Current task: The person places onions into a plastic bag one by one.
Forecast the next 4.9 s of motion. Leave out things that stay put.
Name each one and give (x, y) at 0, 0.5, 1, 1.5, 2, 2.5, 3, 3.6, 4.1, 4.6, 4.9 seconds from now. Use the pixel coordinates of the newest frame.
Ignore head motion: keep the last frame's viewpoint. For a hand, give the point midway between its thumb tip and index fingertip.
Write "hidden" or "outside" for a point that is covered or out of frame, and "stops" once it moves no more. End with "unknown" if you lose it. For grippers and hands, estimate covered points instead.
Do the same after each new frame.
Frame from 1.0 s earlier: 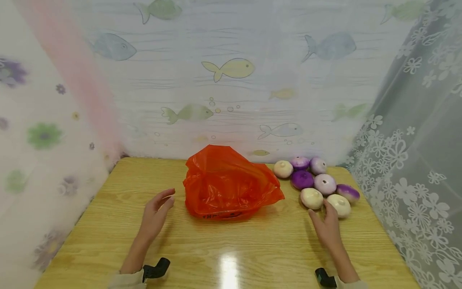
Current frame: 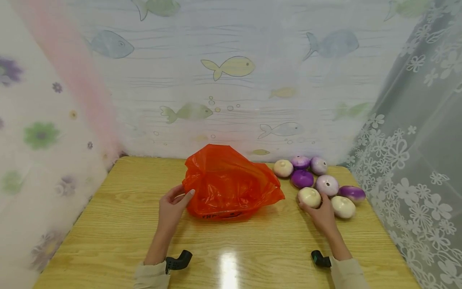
cream white onion: (309, 197) (309, 198) (310, 197) (309, 194) (305, 190) (289, 193) (272, 192) (257, 184) (241, 178) (226, 174) (219, 174)
right hand: (308, 196) (308, 197) (309, 196) (308, 194) (304, 192) (289, 195) (271, 193) (256, 185) (240, 178) (224, 174) (217, 174)

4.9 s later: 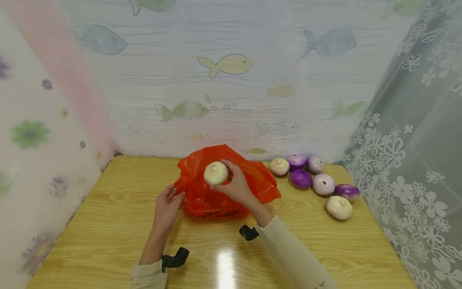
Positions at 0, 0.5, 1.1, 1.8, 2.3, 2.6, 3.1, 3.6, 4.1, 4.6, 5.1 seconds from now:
cream white onion: (216, 173) (209, 172) (207, 172) (207, 172) (206, 176) stops
right hand: (214, 173) (206, 173) (202, 172) (203, 172) (206, 173) (207, 171) (211, 169) (228, 169) (270, 175) (303, 190) (325, 195)

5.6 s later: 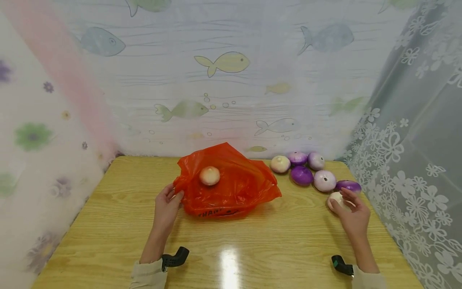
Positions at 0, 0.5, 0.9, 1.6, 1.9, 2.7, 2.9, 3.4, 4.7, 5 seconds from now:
cream white onion: (338, 201) (342, 203) (338, 201) (340, 203) (340, 203) (340, 204) (340, 204) (339, 203) (327, 198) (321, 196)
right hand: (334, 194) (341, 197) (343, 200) (338, 203) (338, 203) (337, 203) (337, 203) (337, 203) (326, 199) (321, 198)

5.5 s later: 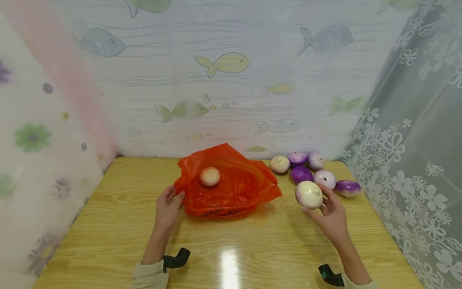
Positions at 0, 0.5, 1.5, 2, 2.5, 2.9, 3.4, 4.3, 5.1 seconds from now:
cream white onion: (309, 195) (295, 195) (248, 188) (235, 180) (229, 174) (229, 172) (230, 174) stops
right hand: (308, 196) (295, 196) (247, 188) (233, 180) (227, 173) (227, 171) (228, 173) (230, 175) (235, 180)

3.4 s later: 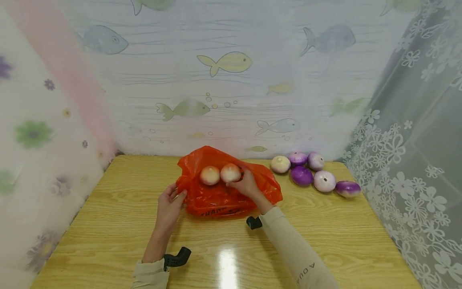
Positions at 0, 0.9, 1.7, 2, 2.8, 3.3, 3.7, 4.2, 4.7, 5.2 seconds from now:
right hand: (228, 173) (231, 174) (236, 179) (256, 174) (297, 185) (322, 189) (338, 188) (350, 186) stops

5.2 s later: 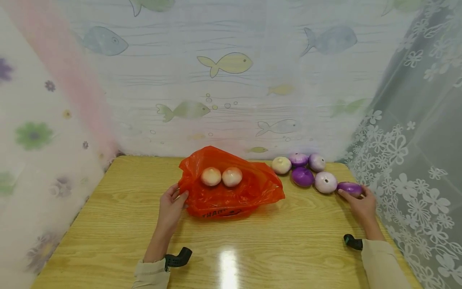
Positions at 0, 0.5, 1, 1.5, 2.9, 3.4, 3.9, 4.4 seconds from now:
purple onion: (350, 189) (350, 190) (351, 191) (350, 191) (317, 190) (304, 191) (286, 189) (266, 186)
right hand: (350, 187) (350, 188) (351, 189) (350, 190) (316, 189) (303, 192) (287, 190) (266, 185)

